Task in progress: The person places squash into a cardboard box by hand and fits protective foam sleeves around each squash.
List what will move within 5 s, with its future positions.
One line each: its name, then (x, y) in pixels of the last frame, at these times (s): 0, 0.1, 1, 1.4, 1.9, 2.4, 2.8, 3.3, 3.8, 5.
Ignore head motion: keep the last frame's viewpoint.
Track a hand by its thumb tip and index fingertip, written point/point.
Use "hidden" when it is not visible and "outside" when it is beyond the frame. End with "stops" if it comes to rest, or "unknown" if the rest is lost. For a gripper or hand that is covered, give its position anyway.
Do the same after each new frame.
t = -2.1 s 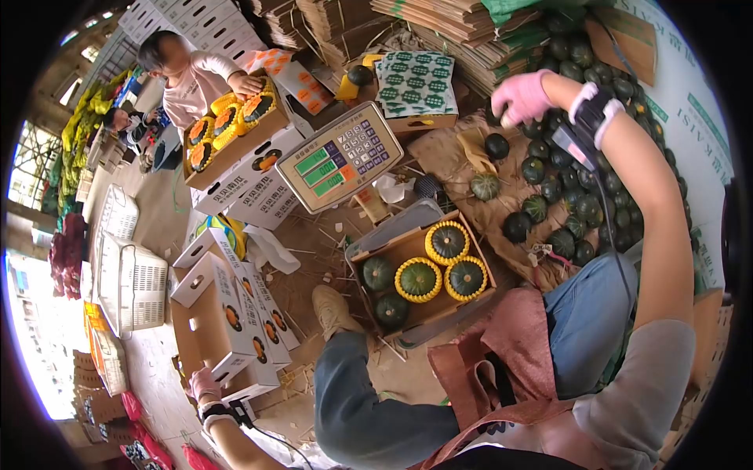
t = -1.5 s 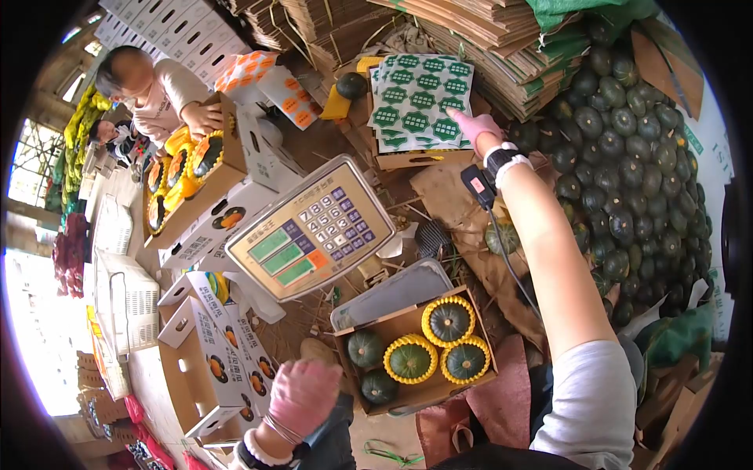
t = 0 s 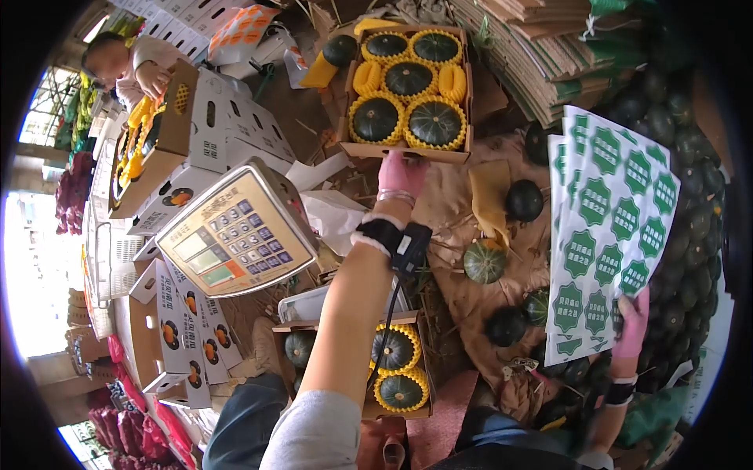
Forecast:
stack of green and white sticker sheets: (607, 233) (607, 235) (680, 281) (624, 282) (511, 190) (412, 167) stops
cardboard box full of sleeved squash: (408, 92) (408, 92) (499, 315) (73, 261) (108, 156) (108, 168) (108, 178) (108, 191) stops
green woven sack: (653, 417) (653, 417) (653, 417) (653, 417) (653, 417) (653, 417) (653, 417) (653, 417) (653, 417) (575, 435)
left hand: (398, 145)/(407, 140) (395, 147)/(403, 141) (419, 392)/(441, 340) (133, 356)/(135, 293) (111, 190)/(110, 174) (120, 241)/(138, 226) (272, 447)/(275, 418) (362, 405)/(355, 392) (390, 458)/(392, 444) (329, 453)/(332, 441)
right hand: (623, 296)/(628, 270) (614, 302)/(619, 278) (645, 345)/(651, 325) (615, 347)/(626, 314) (545, 263)/(553, 232) (467, 170)/(468, 161) (457, 439)/(483, 378) (488, 415)/(490, 408) unknown

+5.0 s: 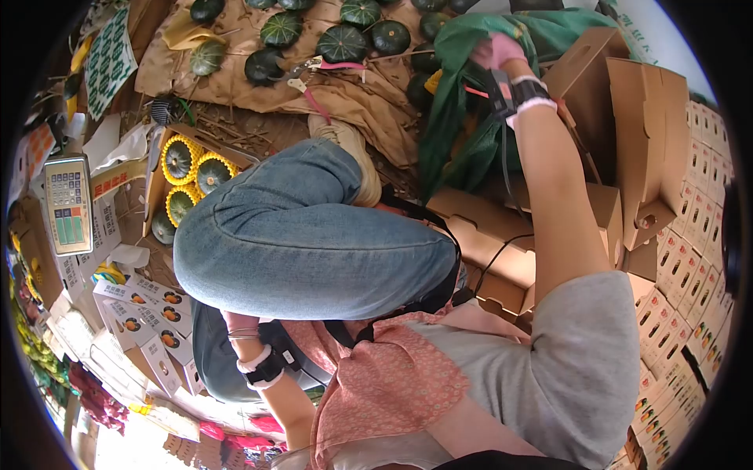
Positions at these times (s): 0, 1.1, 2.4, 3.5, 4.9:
green woven sack: (482, 88) (453, 92) (322, 107) stops
bunch of yellow foam sleeves: (434, 81) (434, 168) (209, 207) (255, 198) (255, 198)
left hand: (255, 289)/(244, 275) (277, 287)/(267, 277) (225, 264)/(200, 247) (243, 272)/(229, 271) (219, 272)/(216, 253)
right hand: (482, 21)/(472, 23) (443, 156)/(430, 140) (147, 219)/outside (221, 285)/(232, 264) (228, 241)/(231, 232)

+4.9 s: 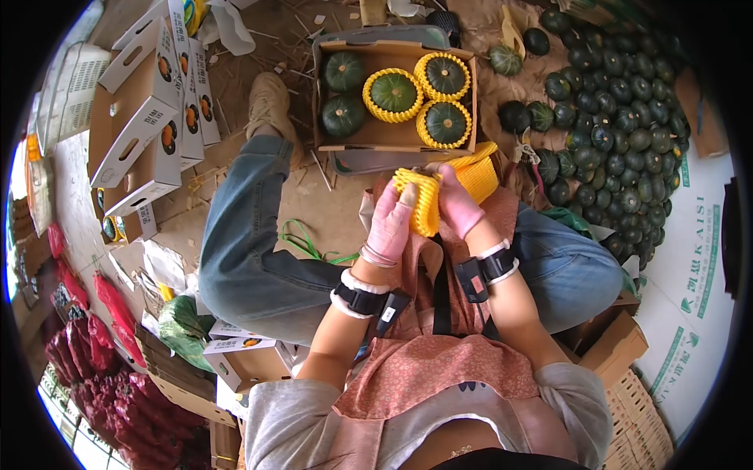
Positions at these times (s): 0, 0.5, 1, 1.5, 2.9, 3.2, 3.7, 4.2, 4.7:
yellow foam sleeve: (419, 200) (402, 128) (404, 135) (393, 134) stops
yellow foam sleeve: hidden hidden hidden (487, 178) (396, 174) (419, 97) (393, 68) (391, 59) (391, 59)
yellow foam sleeve: hidden hidden hidden hidden hidden hidden (443, 180) (424, 193) (452, 213)
left hand: (408, 190)/(412, 172) (394, 136)/(375, 97) (405, 136)/(403, 128) (484, 230)/(464, 188) (394, 165)/(369, 139) (406, 168)/(409, 163) (439, 188)/(438, 180) (425, 174)/(426, 167) (450, 228)/(442, 201)
right hand: (426, 179)/(421, 171) (414, 147)/(412, 121) (490, 156)/(481, 146) (483, 182)/(495, 181) (420, 162)/(418, 139) (421, 92)/(426, 75) (406, 69)/(400, 51) (433, 121)/(455, 102) (454, 221)/(464, 211)

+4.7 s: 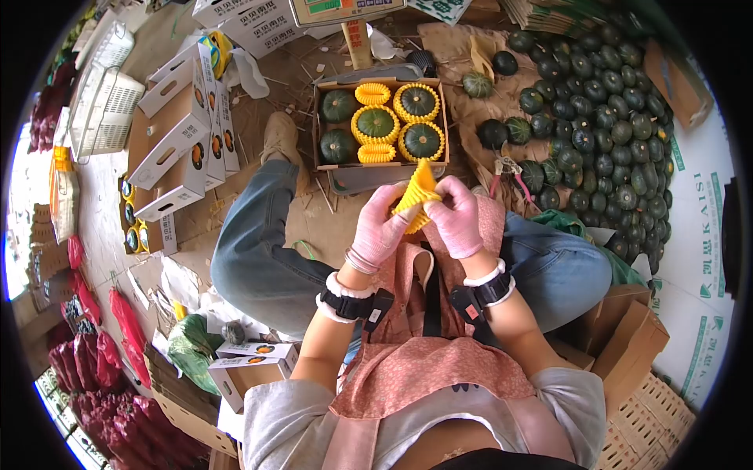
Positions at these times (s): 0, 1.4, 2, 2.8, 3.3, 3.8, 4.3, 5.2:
yellow foam sleeve: (418, 197) (368, 228) (338, 159) (374, 143) (376, 102) (373, 94) (326, 152) (338, 155)
dark green squash: (338, 146) (338, 146) (338, 146) (374, 124) (375, 116) (375, 109) (338, 147) (338, 143)
left hand: (417, 209)/(410, 190) (331, 185)/(365, 191) (328, 140)/(334, 133) (349, 104)/(350, 106) (377, 120)/(365, 100) (353, 104)/(344, 86) (325, 166)/(321, 153) (349, 118)/(349, 90)
right hand: (420, 204)/(427, 194) (397, 205)/(376, 213) (348, 141)/(347, 142) (393, 99)/(398, 99) (395, 130)/(391, 107) (376, 122)/(394, 84) (334, 162)/(325, 125) (430, 200)/(433, 190)

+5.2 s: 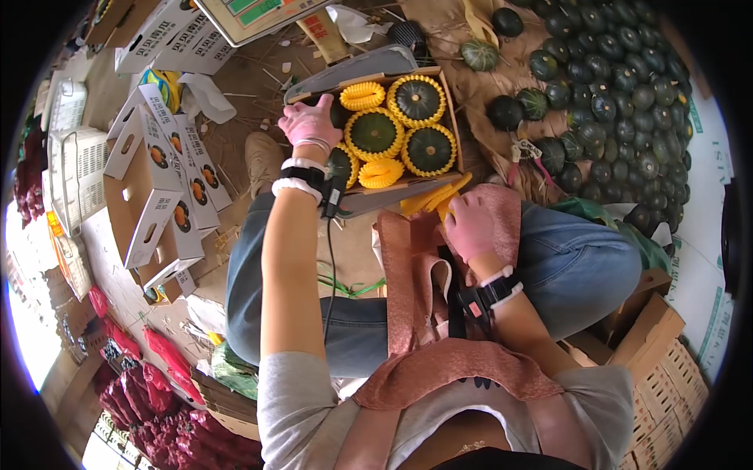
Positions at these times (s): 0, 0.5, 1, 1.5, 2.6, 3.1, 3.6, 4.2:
yellow foam sleeve: (380, 173) (390, 178) (400, 182) (381, 174) stops
yellow foam sleeve: (447, 207) (455, 186) (442, 203) (452, 242) (461, 277) (436, 185) (368, 131) (360, 110)
dark green squash: (326, 115) (409, 130) (417, 133) (417, 133) (417, 133) (417, 133) (373, 142) (368, 130)
left hand: (334, 134)/(326, 97) (432, 155)/(436, 119) (418, 188)/(406, 186) (450, 247)/(449, 243) (455, 286)/(452, 274) (411, 177)/(411, 173) (346, 126)/(342, 125) (355, 129)/(337, 108)
right hand: (445, 216)/(447, 204) (438, 207)/(435, 204) (450, 211)/(449, 210) (461, 253)/(474, 242) (456, 282)/(458, 258) (470, 155)/(457, 147) (388, 117)/(393, 108) (396, 123)/(380, 103)

